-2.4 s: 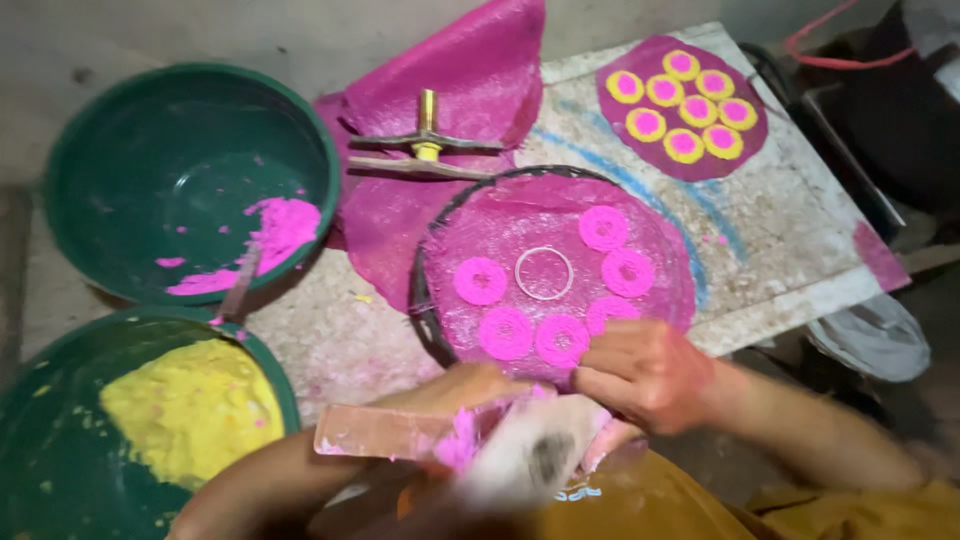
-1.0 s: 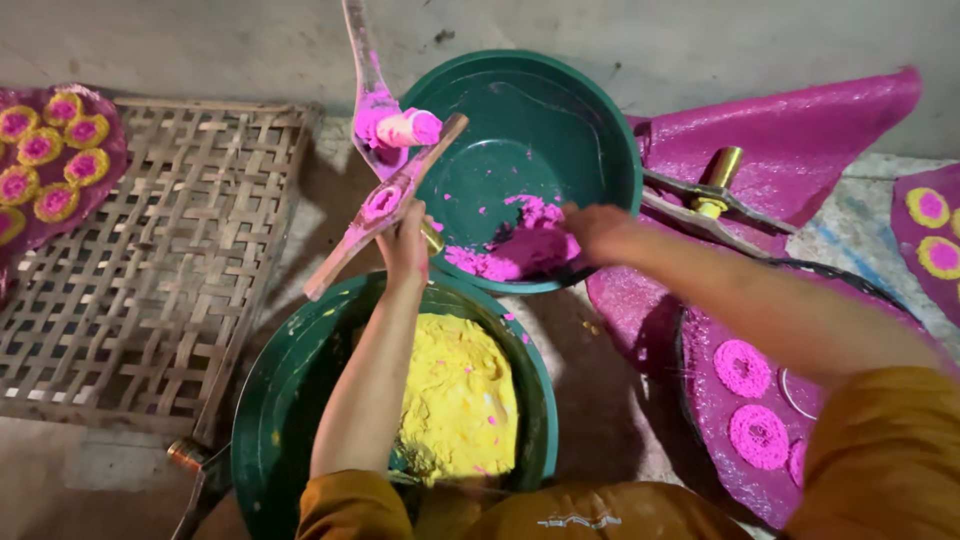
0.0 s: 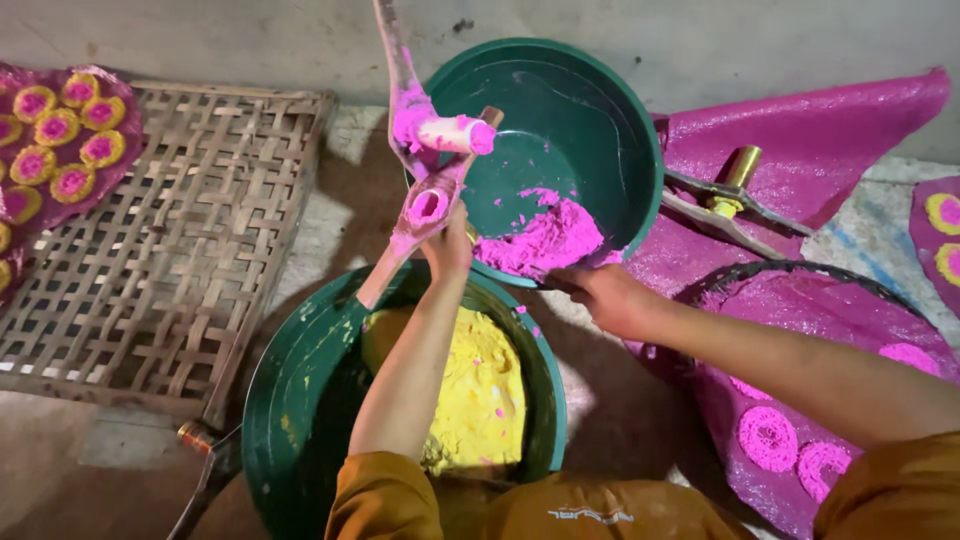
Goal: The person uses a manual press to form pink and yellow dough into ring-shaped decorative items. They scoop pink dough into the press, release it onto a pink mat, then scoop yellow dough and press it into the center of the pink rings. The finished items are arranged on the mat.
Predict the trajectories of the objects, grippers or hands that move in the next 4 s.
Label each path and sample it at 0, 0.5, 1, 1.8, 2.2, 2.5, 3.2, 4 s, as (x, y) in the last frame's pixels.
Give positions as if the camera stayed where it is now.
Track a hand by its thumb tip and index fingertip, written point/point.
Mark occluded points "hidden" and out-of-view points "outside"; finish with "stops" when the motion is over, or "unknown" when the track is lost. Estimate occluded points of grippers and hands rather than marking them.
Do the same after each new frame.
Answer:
pink-stained wooden press half with brass barrel: (427, 207) (461, 235) (513, 279) (479, 247) (525, 274) (489, 267) (484, 231) (419, 201)
pink-stained wooden press plunger: (420, 129) (510, 145) (575, 223) (503, 143) (587, 202) (539, 210) (519, 137) (437, 112)
pink-stained dough spatula: (558, 278) (616, 230) (604, 284) (572, 278) (595, 262) (602, 282) (544, 232) (579, 242)
left hand: (457, 206)/(452, 200) (509, 231)/(482, 194) (540, 284)/(530, 245) (511, 233)/(496, 203) (548, 275)/(530, 216) (515, 279)/(508, 247) (509, 222)/(476, 179) (457, 216)/(451, 202)
right hand: (570, 296)/(546, 274) (666, 255)/(626, 234) (646, 315)/(609, 284) (597, 319)/(583, 273) (645, 286)/(614, 273) (686, 313)/(654, 289) (588, 278)/(567, 229) (608, 267)/(601, 243)

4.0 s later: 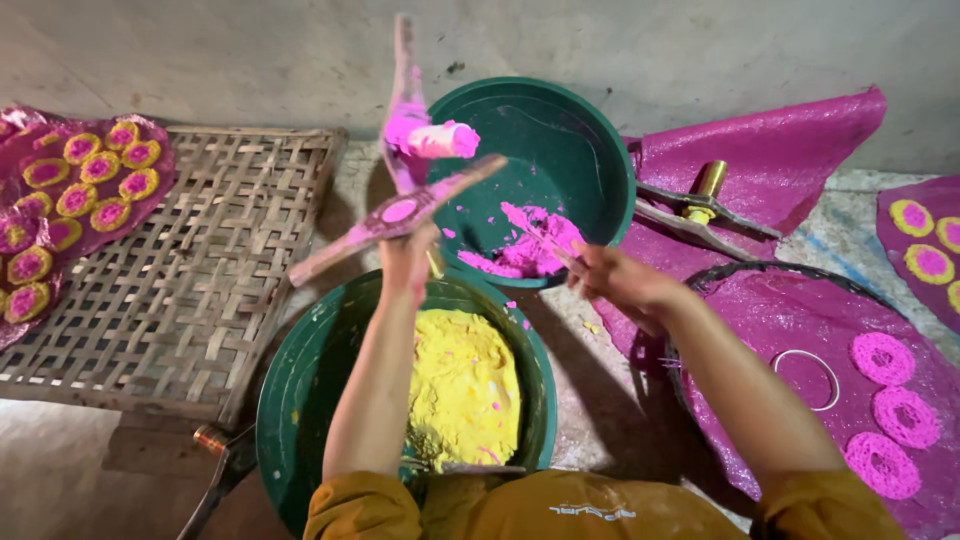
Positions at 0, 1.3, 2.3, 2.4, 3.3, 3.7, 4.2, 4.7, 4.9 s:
pink-stained wooden press half with brass barrel: (401, 214) (875, 403) (918, 423) (907, 410) (868, 375) (869, 396) outside outside outside
pink-stained wooden press plunger: (414, 133) outside outside outside (907, 364) (919, 384) outside outside outside
thin white guide ring: (806, 381) (806, 381) (806, 381) (806, 381) (806, 381) (808, 386) (812, 393) (837, 348) (812, 337)
round tray lined with pink mesh mat: (818, 393) (818, 393) (818, 393) (818, 393) (818, 393) (818, 393) (818, 393) (818, 393) (796, 396)
left hand: (436, 228)/(431, 215) (849, 438)/(854, 396) (853, 296)/(888, 298) (826, 285)/(849, 287) (785, 267)/(800, 274) (795, 296)/(813, 300) (817, 431)/(847, 347) (848, 390)/(867, 302) (763, 286)/(752, 258)
right hand: (578, 268)/(573, 248) outside/(904, 486) outside outside (956, 400)/(940, 432) outside outside outside outside

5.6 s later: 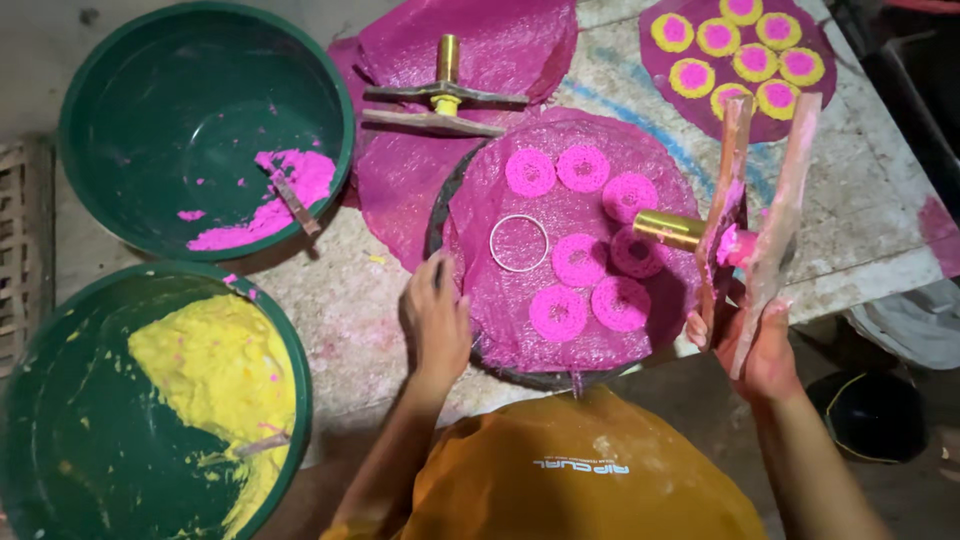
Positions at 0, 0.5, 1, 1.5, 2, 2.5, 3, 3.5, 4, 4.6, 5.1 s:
pink-stained wooden press half with brass barrel: (711, 240) (738, 250) (700, 249) (536, 237) (521, 223) (503, 213) (512, 186) (586, 169) (701, 208) (389, 395) outside
pink-stained wooden press plunger: (770, 247) (796, 261) (760, 261) (568, 195) (540, 191) (519, 184) (540, 173) (631, 178) (747, 213) (463, 390) outside
thin white guide ring: (519, 243) (522, 242) (528, 226) (524, 223) (519, 221) (513, 218) (513, 218) (518, 220) (495, 266) stops
left hand: (464, 300)/(445, 259) (514, 267)/(495, 220) (531, 261)/(504, 189) (422, 134)/(464, 144) (421, 150)/(444, 167) (399, 135)/(423, 151) (428, 126)/(454, 128) (530, 253)/(497, 184) (503, 298)/(471, 233) (451, 402)/(434, 349) outside/(255, 521)
right hand: (787, 296)/(714, 271) (815, 312)/(718, 299) (773, 307)/(701, 296) (608, 213)/(613, 269) (568, 201)/(593, 233) (545, 199)/(552, 202) (568, 190)/(586, 187) (661, 219)/(634, 228) (758, 271)/(713, 275) (519, 425)/(524, 365) outside/(302, 519)

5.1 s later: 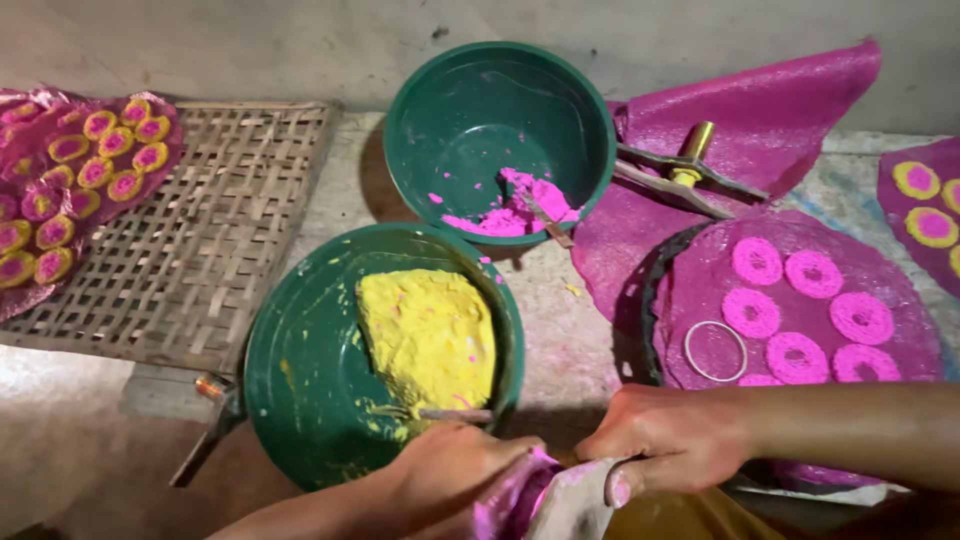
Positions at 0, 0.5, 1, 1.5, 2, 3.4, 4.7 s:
pink-stained wooden press half with brass barrel: (502, 503) (402, 302) (382, 160) (378, 168) (384, 158) (431, 218) (390, 242)
pink-stained wooden press plunger: (573, 507) (460, 221) (390, 98) (374, 104) (379, 98) (488, 162) (429, 184)
pink-stained dough spatula: (546, 220) (546, 220) (518, 172) (508, 211) (476, 220) (491, 201) (453, 225)
left hand: (533, 494)/(549, 460) (388, 290)/(431, 301) (408, 160)/(407, 162) (404, 164)/(404, 162) (410, 162)/(410, 164) (468, 229)/(468, 198) (406, 226)/(410, 210)
right hand: (619, 495)/(629, 477) (527, 188)/(516, 170) (539, 170)/(542, 168) (528, 209)/(520, 204) (477, 225)/(462, 220) (508, 216)/(490, 203) (465, 235)/(450, 219)

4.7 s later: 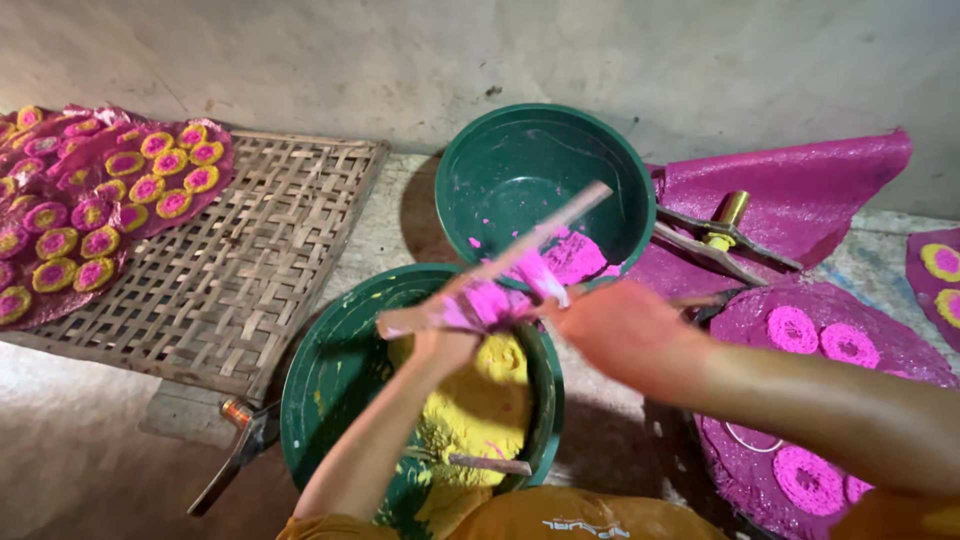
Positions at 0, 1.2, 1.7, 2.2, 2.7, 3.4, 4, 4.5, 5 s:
pink-stained wooden press half with brass barrel: (473, 310) (471, 256) (498, 269) (555, 319) (815, 472) outside (920, 405) (925, 383) (930, 418)
pink-stained wooden press plunger: (518, 258) (534, 202) (540, 216) (589, 241) outside outside (881, 415) (896, 409) (898, 426)
pink-stained dough spatula: (552, 306) (632, 258) (623, 267) (619, 272) stops
left hand: (492, 297)/(494, 280) (487, 291)/(488, 276) (501, 300)/(509, 278) (545, 357)/(552, 331) (743, 504)/(725, 454) (802, 348)/(878, 300) (714, 316)/(733, 325) (737, 300)/(756, 314) (740, 330)/(761, 333)
right hand: (573, 321)/(555, 302) (661, 285)/(653, 247) (640, 291)/(638, 254) (624, 252)/(629, 205) outside/(958, 496) outside (906, 459)/(903, 530) (918, 452)/(895, 477) (928, 474)/(954, 538)

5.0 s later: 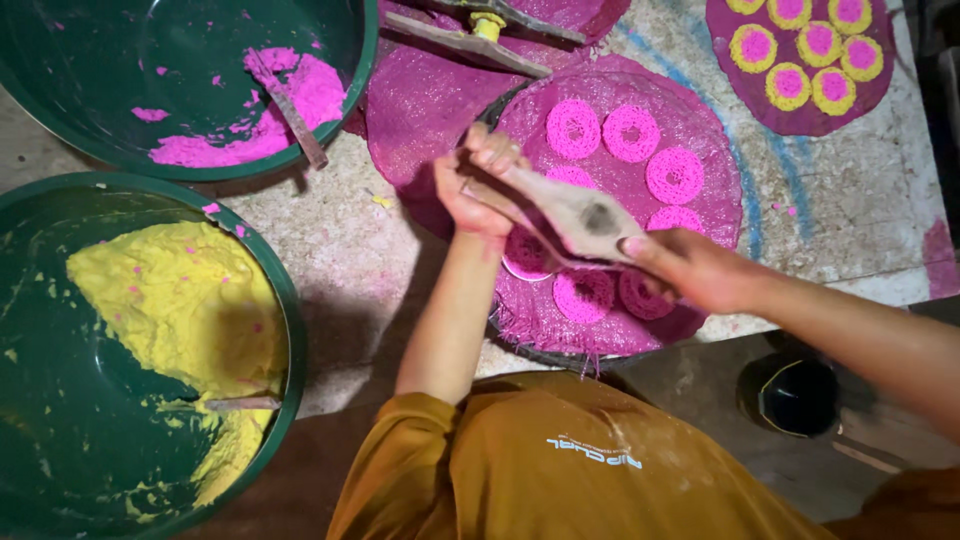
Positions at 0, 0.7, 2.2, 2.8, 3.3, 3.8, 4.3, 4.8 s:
pink-stained wooden press half with brass barrel: (555, 245) (756, 237) (369, 212) stops
pink-stained wooden press plunger: (591, 220) (823, 255) (413, 210) stops
wooden and brass press with yellow dough: (485, 25) (485, 25) (484, 37) (563, 90) (594, 213) (569, 203) (639, 251) (617, 234)
thin white guide ring: (530, 252) (539, 254) (385, 340) (384, 335) stops
left hand: (453, 154)/(472, 151) (550, 287)/(526, 197) (387, 326)/(355, 289) (412, 171)/(409, 111) (466, 100)/(501, 119) (439, 95)/(477, 120) (530, 143)/(549, 161) (511, 125)/(535, 145)
right hand: (634, 244)/(659, 288) (842, 312)/(765, 263) (503, 68)/(513, 19) (611, 167)/(592, 160) (651, 216)/(640, 274) (612, 218)/(609, 251) (693, 265)/(684, 307) (673, 252)/(659, 287)

